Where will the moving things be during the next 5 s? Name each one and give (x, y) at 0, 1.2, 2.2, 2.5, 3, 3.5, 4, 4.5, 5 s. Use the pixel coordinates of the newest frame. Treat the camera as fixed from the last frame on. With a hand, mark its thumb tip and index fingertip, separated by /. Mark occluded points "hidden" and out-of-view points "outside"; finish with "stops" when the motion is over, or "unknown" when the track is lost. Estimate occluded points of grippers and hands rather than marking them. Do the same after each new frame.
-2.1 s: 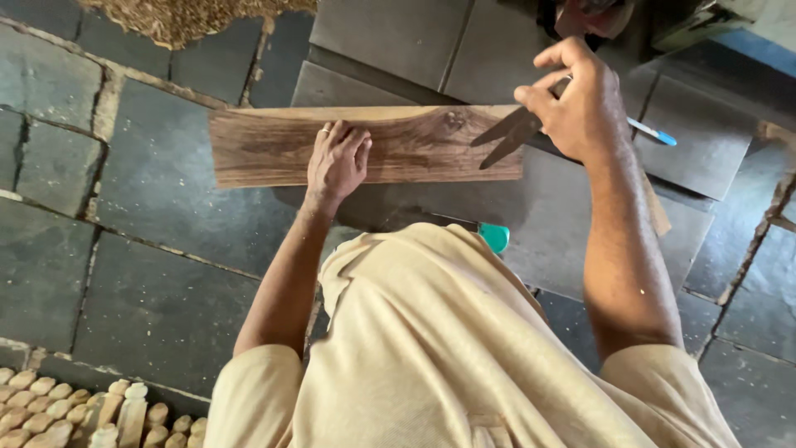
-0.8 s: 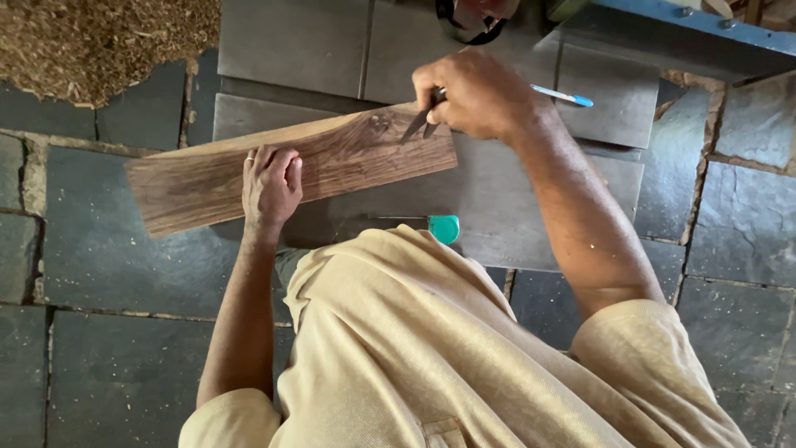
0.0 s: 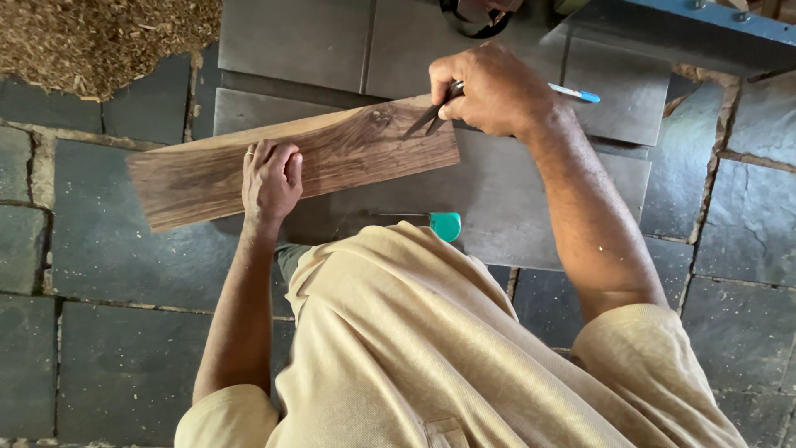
metal dividers: (437, 111) (426, 126) (398, 124) (332, 130) (313, 136) (325, 134) (330, 144) (326, 142) (336, 134)
left hand: (297, 156)/(295, 151) (305, 160)/(302, 153) (318, 160)/(321, 149) (305, 156)/(315, 146) (296, 174)/(294, 168) (336, 165)/(329, 164) (337, 165)/(333, 160) (309, 165)/(314, 154) (328, 158)/(326, 150)
right hand: (441, 114)/(442, 98) (407, 110)/(433, 103) (358, 128)/(401, 123) (288, 134)/(342, 128) (265, 137)/(325, 128) (289, 147)/(314, 91) (313, 163)/(307, 105) (307, 161)/(318, 123) (311, 152)/(309, 113)

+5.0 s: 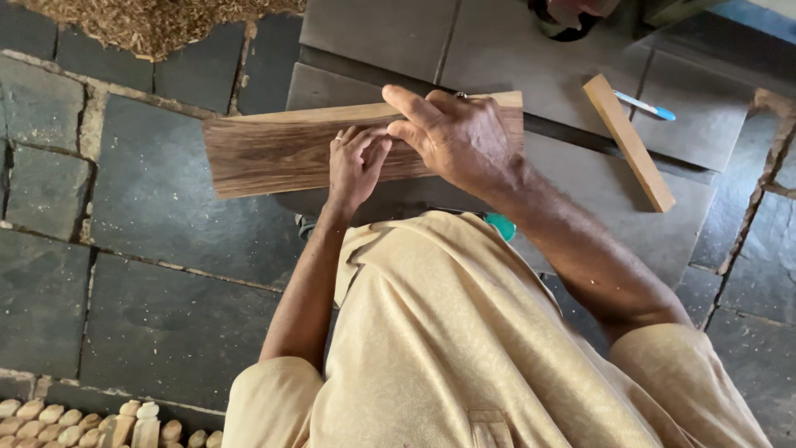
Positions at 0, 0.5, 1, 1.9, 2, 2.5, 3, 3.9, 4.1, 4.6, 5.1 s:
metal dividers: (415, 118) (426, 111) (436, 105) (448, 110) (443, 108) (444, 108) (447, 107) hidden hidden hidden hidden
left hand: (386, 143)/(385, 135) (397, 133)/(399, 120) (404, 138)/(403, 127) (426, 141)/(422, 130) (427, 139)/(421, 135) (426, 137)/(419, 137) (427, 137)/(419, 137) (450, 136)/(451, 118) (451, 136)/(447, 127) stops
right hand: (389, 133)/(394, 93) (383, 135)/(442, 103) (401, 103)/(463, 104) (455, 103)/(458, 90) (454, 105)/(454, 94) (454, 107)/(454, 94) (454, 106)/(454, 95) (458, 125)/(504, 116) (468, 105)/(511, 106) (469, 97)/(517, 102) (466, 98)/(513, 100)

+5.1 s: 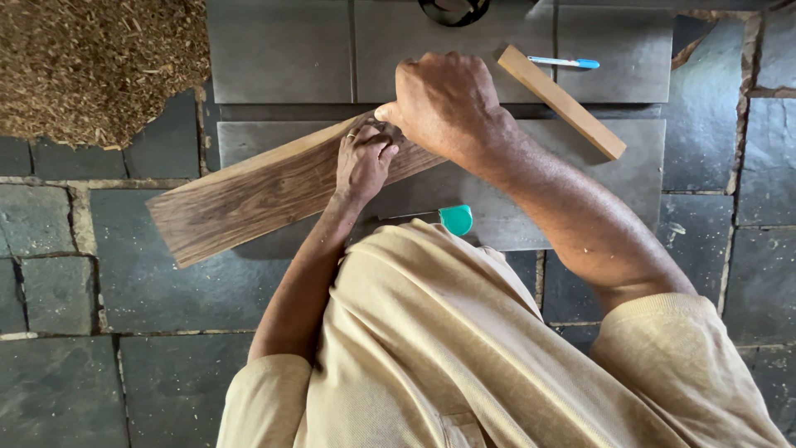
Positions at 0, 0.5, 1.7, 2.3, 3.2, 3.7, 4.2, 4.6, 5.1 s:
wooden plank with pale edge: (307, 178) (305, 179) (336, 178) (351, 169) stops
metal dividers: hidden hidden (409, 146) (369, 149) (366, 152) (365, 151) (366, 152) (364, 153) (371, 148)
left hand: (397, 149)/(389, 144) (221, 171)/(173, 168) (355, 173)/(365, 154) (356, 177)/(367, 150) (359, 179)/(367, 158) (361, 179)/(367, 157) (375, 170)/(366, 172) stops
right hand: (380, 118)/(426, 107) (375, 118)/(419, 103) (406, 155)/(407, 139) (373, 156)/(367, 136) (369, 155)/(365, 141) stops

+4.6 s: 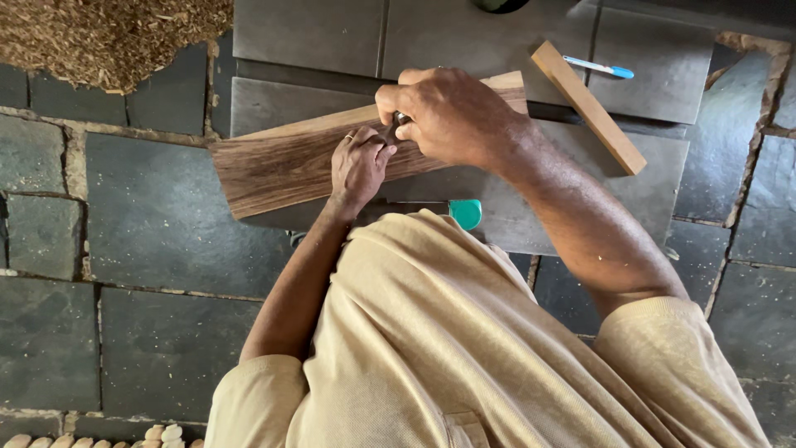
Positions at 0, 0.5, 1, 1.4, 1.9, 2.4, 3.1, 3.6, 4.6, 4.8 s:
metal dividers: (394, 127) (403, 123) (434, 126) (437, 126) (431, 126) (418, 114) (421, 120) stops
left hand: (394, 148)/(384, 150) (395, 148)/(387, 148) (393, 149)/(415, 129) (397, 148)/(415, 129) (399, 140)/(401, 98) (415, 136)/(410, 132) (406, 146)/(401, 140) (395, 152)/(393, 148) (386, 147)/(394, 143) (387, 146)/(395, 143)
right hand: (396, 136)/(393, 119) (400, 132)/(398, 117) (435, 114)/(440, 100) (439, 113)/(446, 100) (418, 125)/(437, 76) (407, 117)/(436, 92) (411, 121)/(440, 94) (408, 125)/(436, 99) stops

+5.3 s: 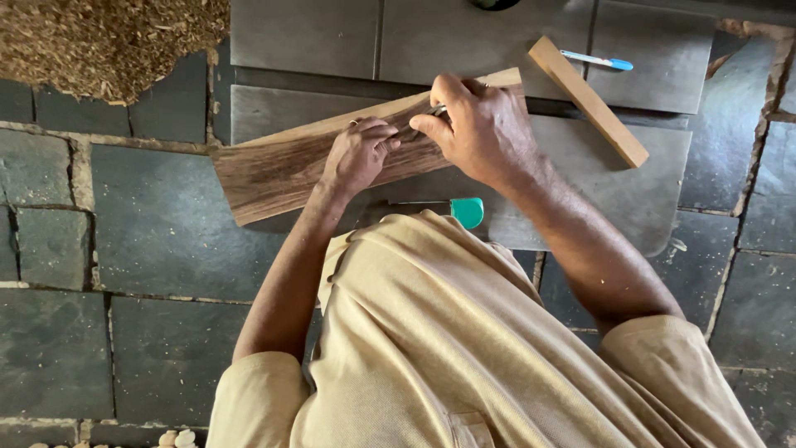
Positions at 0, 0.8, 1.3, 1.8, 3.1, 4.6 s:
wooden plank with pale edge: (369, 147) (369, 147) (369, 147) (369, 147) (369, 147) (337, 143)
metal dividers: (430, 115) (417, 117) (410, 118) (409, 128) (445, 105) (453, 129)
left hand: (400, 142)/(395, 130) (419, 134)/(423, 118) (411, 131)/(412, 123) (417, 149)/(415, 132) (452, 121)/(469, 52) (360, 154)/(341, 113)
right hand: (416, 122)/(447, 105) (379, 73)/(408, 75) (409, 124)/(422, 109) (411, 121)/(416, 119) (437, 134)/(445, 120) (485, 137)/(489, 109)

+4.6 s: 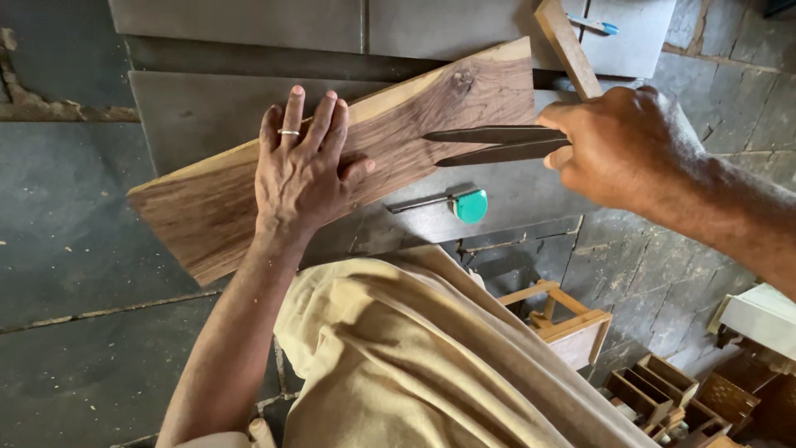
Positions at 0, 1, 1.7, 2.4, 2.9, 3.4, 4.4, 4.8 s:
wooden plank with pale edge: (348, 156) (348, 169) (344, 169) (363, 176) (363, 176) (363, 176) (361, 176) (360, 162)
metal dividers: (504, 143) (514, 185) (504, 180) (510, 182) (499, 183) (499, 177) (503, 164) (537, 156)
left hand: (375, 165)/(340, 103) (382, 176)/(352, 114) (380, 177)/(354, 112) (454, 172)/(458, 159) (450, 167)/(458, 156) (484, 178)/(505, 151) (478, 147)/(489, 123) (383, 167)/(342, 111)
right hand: (555, 165)/(552, 127) (552, 215)/(549, 183) (534, 204)/(530, 177) (539, 196)/(528, 176) (533, 184)/(513, 171) (527, 176)/(518, 158) (540, 189)/(542, 152) (572, 171)/(567, 139)

